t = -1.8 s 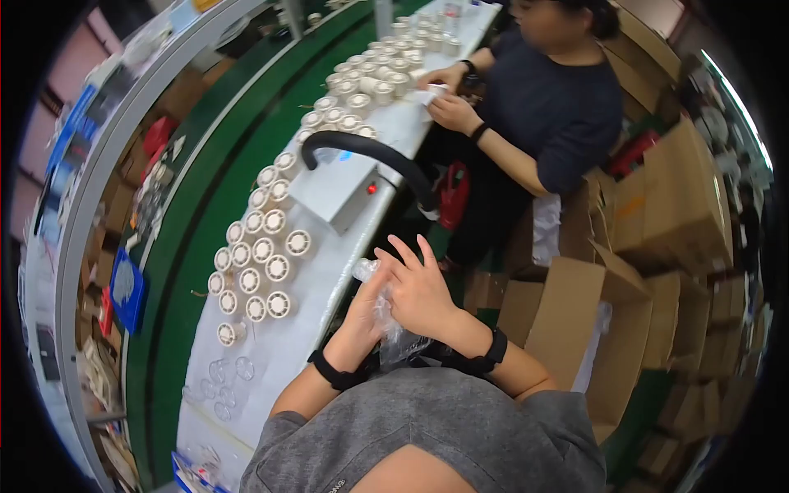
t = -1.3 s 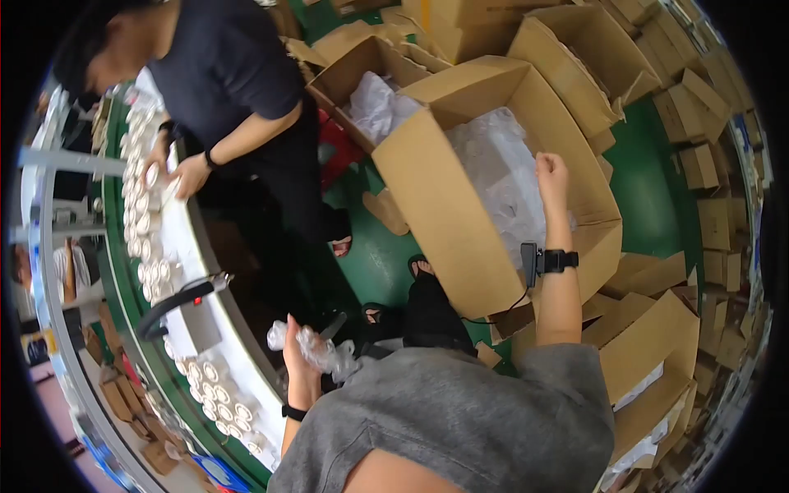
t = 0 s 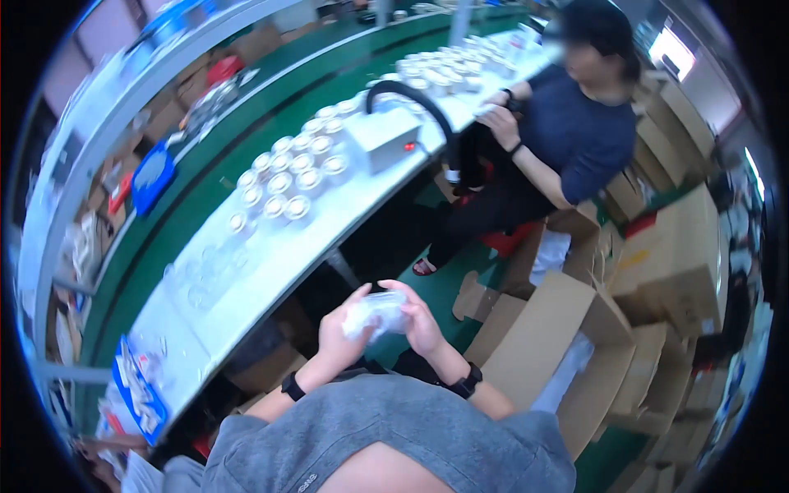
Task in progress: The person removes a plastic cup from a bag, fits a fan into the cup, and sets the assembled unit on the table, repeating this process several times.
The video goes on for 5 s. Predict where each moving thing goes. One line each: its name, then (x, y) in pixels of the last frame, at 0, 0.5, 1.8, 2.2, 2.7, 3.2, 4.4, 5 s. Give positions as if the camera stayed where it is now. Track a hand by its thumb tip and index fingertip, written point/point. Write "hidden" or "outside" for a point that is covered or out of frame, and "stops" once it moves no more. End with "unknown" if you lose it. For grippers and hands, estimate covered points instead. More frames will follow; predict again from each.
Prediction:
crumpled clear plastic bags: (360, 320) (229, 332) (207, 247) (177, 254) (165, 241) (110, 294) (172, 330) (365, 311)
clear plastic bag: (390, 311) (255, 301) (242, 263) (226, 261) (220, 255) (189, 290) (188, 341) (368, 343)
clear plastic cup: (392, 312) (281, 301) (273, 287) (257, 284) (255, 280) (259, 294) (168, 274) (168, 274)
left hand: (380, 317)/(370, 288) (248, 306)/(242, 304) (228, 242)/(215, 235) (199, 236)/(190, 239) (190, 224)/(183, 222) (130, 275)/(131, 269) (161, 313)/(167, 307) (374, 281)/(380, 288)
right hand: (402, 304)/(382, 283) (261, 282)/(244, 292) (249, 235)/(232, 261) (249, 237)/(234, 258) (253, 234)/(235, 256) (239, 252)/(230, 273) (186, 327)/(179, 299) (446, 317)/(449, 294)

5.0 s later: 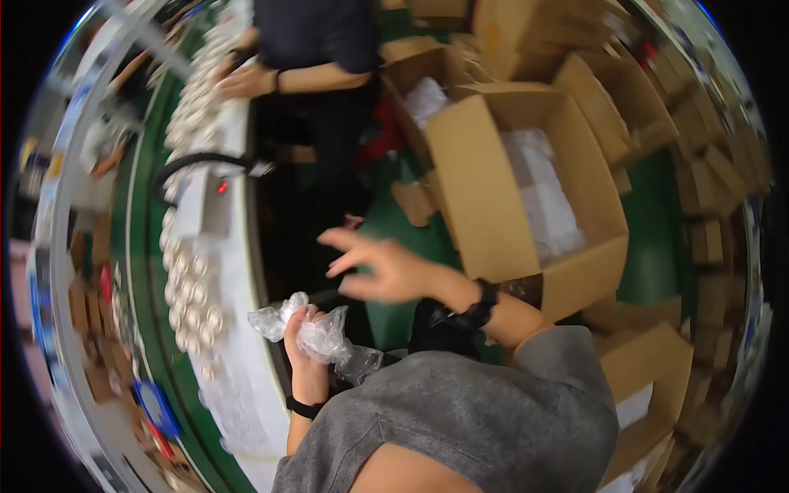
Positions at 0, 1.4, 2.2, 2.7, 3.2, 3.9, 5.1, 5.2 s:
crumpled clear plastic bags: (316, 335) (332, 366) (253, 457) (225, 466) (242, 460) outside (348, 477) (364, 487)
clear plastic bag: hidden (333, 333) (245, 439) (227, 449) (240, 447) (220, 474) (347, 464) (350, 469)
clear plastic cup: hidden (335, 337) (250, 432) (233, 440) (240, 443) (236, 411) (237, 359) (237, 359)
left hand: (296, 309)/(304, 309) (311, 347)/(309, 331) (240, 448)/(225, 445) (215, 460)/(207, 458) (241, 457)/(227, 457) outside (346, 465)/(331, 472) (350, 465)/(331, 476)
right hand: (350, 285)/(334, 265) (348, 315)/(341, 311) (234, 418)/(248, 435) (221, 428)/(236, 444) (224, 429)/(236, 443) (223, 387)/(232, 406) (317, 469)/(322, 462) (344, 486)/(348, 479)

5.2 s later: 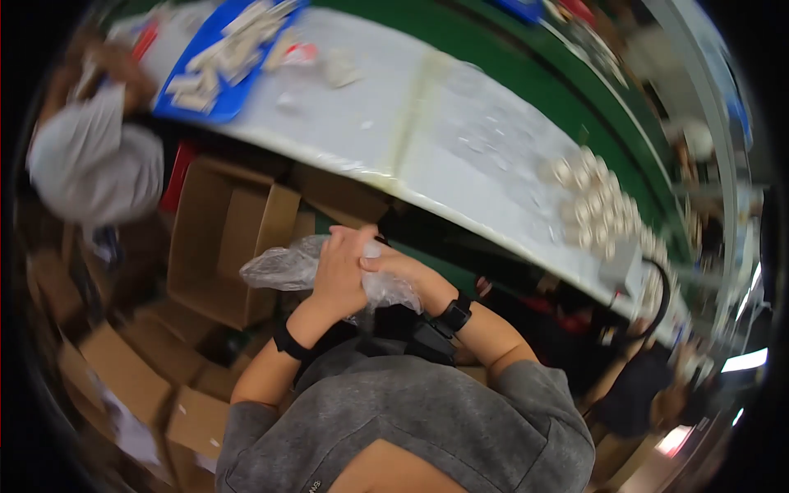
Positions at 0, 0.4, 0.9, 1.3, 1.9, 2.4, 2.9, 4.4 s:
crumpled clear plastic bags: (330, 271) (332, 216) hidden hidden hidden hidden hidden hidden
clear plastic bag: (385, 286) (332, 216) hidden hidden hidden hidden hidden hidden
clear plastic cup: (553, 230) (553, 230) (553, 230) (553, 230) (553, 230) (553, 230) (583, 294) (559, 405)
white cylindrical fan: (582, 239) (582, 239) (582, 239) (582, 239) (574, 231) (606, 255) (573, 283) (551, 326)
left hand: (381, 277)/(377, 237) (301, 263)/(270, 251) (294, 298)/(299, 293) (301, 243)/(308, 239) (573, 247)/(581, 221) (611, 233)/(613, 237) (578, 248)/(579, 264) (553, 313)/(556, 323)
right hand: (361, 261)/(338, 234) (332, 197)/(329, 189) (402, 155)/(409, 149) (362, 265)/(360, 256) (546, 342)/(544, 337) (557, 271)/(567, 255) (582, 297)/(578, 273) (562, 408)/(563, 393)

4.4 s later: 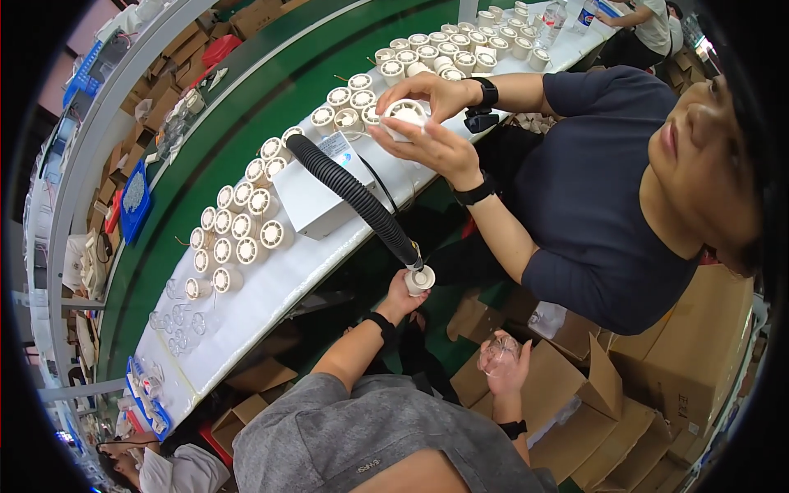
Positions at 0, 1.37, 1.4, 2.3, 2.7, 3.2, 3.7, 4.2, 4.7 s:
clear plastic cup: (499, 357) (439, 320) (441, 324) (399, 352) (491, 285) (474, 182) (500, 228) (493, 201) (479, 201)
white cylindrical fan: (419, 280) (335, 317) (335, 316) (298, 318) (306, 302) (311, 323) (322, 314) (323, 317) (322, 323)
left hand: (409, 267)/(421, 269) (316, 294)/(334, 300) (316, 294)/(334, 300) (288, 290)/(305, 294) (286, 281)/(303, 282) (288, 309)/(304, 309) (300, 296)/(315, 297) (299, 299)/(313, 300) (299, 306)/(314, 306)
right hand: (526, 340)/(499, 332) (456, 301)/(444, 303) (459, 309)/(445, 310) (433, 331)/(397, 307) (558, 259)/(475, 196) (482, 159)/(468, 153) (494, 217)/(471, 187) (478, 184)/(458, 183) (480, 178)/(459, 142)

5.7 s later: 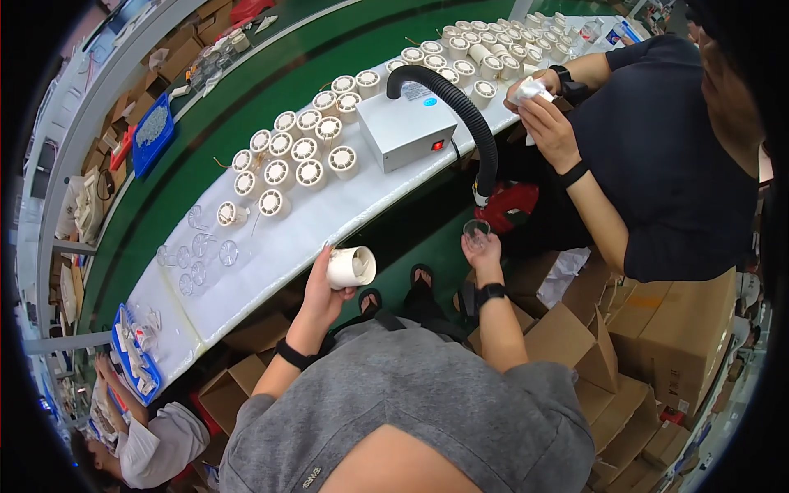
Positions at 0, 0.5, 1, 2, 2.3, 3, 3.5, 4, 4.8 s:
clear plastic cup: (477, 235) (467, 221) (406, 283) (363, 301) (371, 297) (377, 276) (377, 269) (389, 275) (379, 281)
white cylindrical fan: (351, 267) (343, 277) (376, 264) (342, 300) (351, 295) (367, 275) (369, 268) (382, 275) (372, 282)
left hand: (326, 246)/(347, 255) (319, 254)/(341, 263) (364, 253)/(368, 249) (299, 295)/(326, 271) (298, 308)/(335, 260) (319, 290)/(356, 244) (311, 269)/(359, 237) (332, 314)/(359, 234) (326, 311)/(355, 227)
right hand: (488, 231)/(475, 228) (481, 217)/(470, 217) (392, 306)/(410, 266) (347, 332)/(343, 281) (360, 325)/(352, 273) (375, 300)/(363, 250) (390, 288)/(379, 266) (391, 306)/(385, 242) (380, 311)/(375, 257)

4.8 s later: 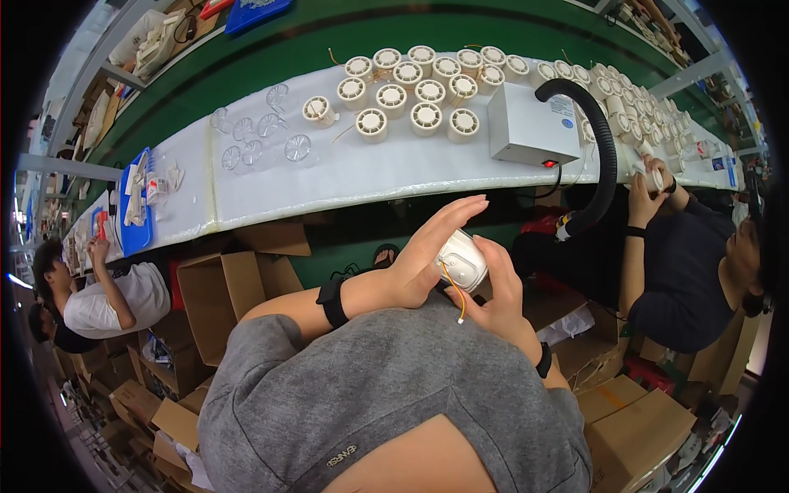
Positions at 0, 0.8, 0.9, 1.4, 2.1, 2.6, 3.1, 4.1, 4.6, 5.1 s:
clear plastic cup: (462, 263) (388, 199) (380, 193) (350, 169) stops
clear plastic cup: (297, 148) (297, 148) (297, 148) (297, 148) (297, 151) (515, 258) (564, 345) (525, 245) (515, 250) (536, 275)
white cylindrical fan: (459, 260) (385, 196) (378, 190) (348, 166) stops
white cylindrical fan: (464, 124) (466, 123) (476, 126) (359, 196) (294, 228) (430, 238) (518, 240) (496, 243) (484, 229) (504, 235)
left hand: (432, 277)/(481, 203) (376, 168)/(371, 146) (379, 167)/(371, 141) (312, 175)/(366, 167) (270, 220)/(298, 216) (425, 205)/(434, 231) (513, 220)/(518, 236) (489, 230)/(501, 247) (472, 213)/(487, 230) (509, 224)/(492, 220)
right hand: (447, 291)/(477, 240) (463, 133)/(480, 108) (465, 142)/(483, 119) (370, 172)/(358, 185) (297, 159)/(292, 127) (560, 274)/(539, 230) (585, 343)/(571, 321) (535, 243)/(523, 238) (530, 243)/(515, 242) (514, 292)/(550, 265)

